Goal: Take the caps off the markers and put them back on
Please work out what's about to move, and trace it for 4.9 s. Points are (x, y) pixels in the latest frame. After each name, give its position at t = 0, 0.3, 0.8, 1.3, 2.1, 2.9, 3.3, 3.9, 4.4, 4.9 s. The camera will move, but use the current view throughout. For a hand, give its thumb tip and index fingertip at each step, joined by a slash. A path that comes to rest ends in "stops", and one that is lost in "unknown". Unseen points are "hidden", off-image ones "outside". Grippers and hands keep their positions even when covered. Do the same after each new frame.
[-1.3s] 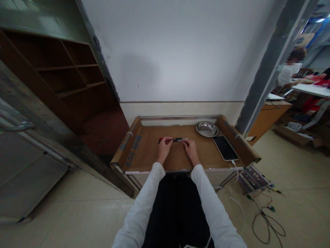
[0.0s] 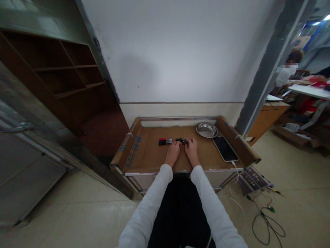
black-capped marker: (165, 144) (165, 144) (165, 144) (166, 144) (176, 141) (179, 144) stops
left hand: (180, 146)/(182, 145) (179, 144)/(180, 144) (175, 144)/(177, 143) (169, 145)/(169, 143) (176, 141)/(174, 138) (178, 146)/(179, 146) (176, 144)/(179, 143) (178, 145)/(178, 145) (176, 145)/(175, 143) (168, 145)/(166, 142)
right hand: (187, 144)/(185, 139) (187, 143)/(185, 141) (187, 145)/(185, 144) (183, 147)/(179, 145) (181, 146)/(179, 143) (185, 142)/(183, 140) (182, 145)/(181, 143) (185, 144)/(183, 144) (186, 145)/(186, 138) (188, 145)/(185, 145)

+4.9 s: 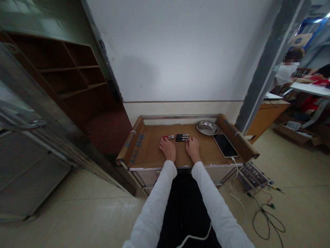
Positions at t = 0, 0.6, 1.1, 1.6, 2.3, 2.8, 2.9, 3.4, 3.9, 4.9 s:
black-capped marker: (168, 139) (169, 140) (180, 139) (180, 140) (179, 141) (180, 142) stops
left hand: (170, 142)/(168, 139) (169, 142)/(168, 140) (180, 141)/(181, 139) (179, 139)/(177, 136) (171, 139)/(172, 138) (169, 139)/(170, 139) (169, 139)/(170, 139) (175, 141)/(177, 140) (176, 145)/(180, 143) (176, 144)/(179, 143)
right hand: (188, 142)/(186, 142) (185, 145)/(183, 144) (187, 143)/(186, 135) (185, 144)/(183, 142) (183, 143)/(182, 143) (182, 144)/(181, 145) (183, 143)/(182, 144) (180, 145)/(179, 145) (183, 143)/(181, 143) (183, 144)/(181, 144)

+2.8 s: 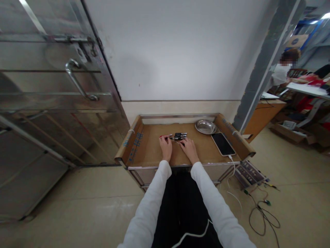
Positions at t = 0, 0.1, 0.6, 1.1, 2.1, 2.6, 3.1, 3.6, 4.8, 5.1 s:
red-capped marker: (166, 136) (166, 136) (166, 136) (166, 136) (166, 136) (166, 136) (166, 136) (166, 136) (179, 138) (178, 139)
left hand: (168, 138)/(169, 137) (168, 138)/(169, 138) (174, 140)/(175, 139) (175, 143)/(178, 142) (175, 143)/(178, 142) (177, 143)/(178, 143) (179, 142)/(179, 144) (175, 142)/(176, 141) (179, 140)/(180, 134) (176, 138)/(175, 134)
right hand: (180, 143)/(180, 144) (181, 142)/(181, 143) (179, 144)/(177, 144) (181, 142)/(180, 142) (181, 143)/(179, 143) (185, 142)/(181, 139) (187, 143)/(184, 143) (188, 143)/(184, 142) (184, 142)/(182, 139) (182, 143)/(180, 142)

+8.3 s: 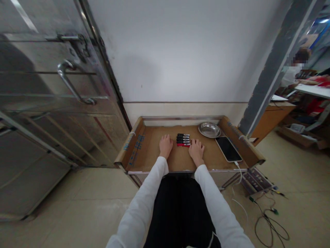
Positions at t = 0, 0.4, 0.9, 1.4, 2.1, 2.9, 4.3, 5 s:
red-capped marker: (184, 145) (184, 145) (184, 145) (184, 145) (183, 144) (183, 144) (182, 140) (168, 138)
left hand: (170, 140)/(171, 140) (169, 139)/(169, 139) (172, 140)/(173, 140) (180, 146)/(181, 147) (180, 138)/(180, 137) (181, 140)/(182, 139) (181, 142)/(181, 140) (171, 137)/(172, 138)
right hand: (193, 145)/(191, 141) (194, 144)/(192, 141) (194, 144)/(192, 141) (189, 145)/(187, 146) (185, 147)/(185, 146) (186, 140)/(183, 139) (187, 141)/(185, 137) (188, 143)/(184, 143)

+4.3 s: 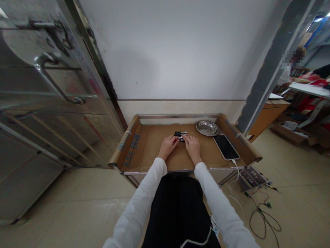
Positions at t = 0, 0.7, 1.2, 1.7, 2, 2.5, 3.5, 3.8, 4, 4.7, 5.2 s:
red-capped marker: (179, 138) (166, 137) stops
black-capped marker: (181, 141) (181, 141) (181, 141) (180, 141) (180, 141) (179, 144) (166, 139) stops
left hand: (178, 141)/(178, 139) (169, 136)/(169, 137) (178, 143)/(179, 143) (178, 143)/(180, 143) (178, 143)/(181, 142) (180, 144)/(181, 142) (169, 138)/(169, 139) (168, 139)/(169, 138) (173, 140)/(174, 139) (177, 141)/(179, 141) (178, 142)/(179, 142)
right hand: (185, 139)/(182, 136) (185, 142)/(181, 141) (184, 144)/(182, 142) (183, 143)/(182, 142) (181, 143)/(180, 143) (188, 138)/(186, 138) (187, 142)/(182, 138) (187, 142)/(184, 140) (186, 142)/(184, 140) (184, 141)/(184, 141) (182, 142)/(181, 142)

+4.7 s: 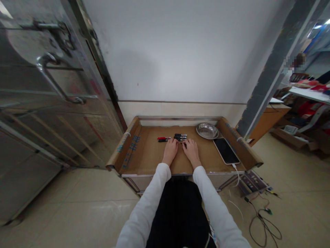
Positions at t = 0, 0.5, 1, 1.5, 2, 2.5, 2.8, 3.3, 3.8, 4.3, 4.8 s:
black-capped marker: (180, 140) (180, 140) (181, 140) (181, 145) (178, 139) (166, 142) stops
left hand: (177, 143)/(178, 144) (178, 145)/(179, 145) (180, 144)/(181, 136) (181, 146)/(180, 145) (178, 143)/(179, 141) (169, 143)/(169, 140) (167, 143)/(169, 141) (178, 141)/(178, 141) (178, 141)/(179, 142) (180, 142)/(181, 143) (181, 142)/(183, 135)
right hand: (184, 144)/(184, 144) (182, 145)/(181, 144) (185, 142)/(184, 141) (188, 141)/(186, 140) (184, 144)/(180, 136) (180, 146)/(179, 138) (181, 146)/(179, 141) (187, 144)/(184, 141) stops

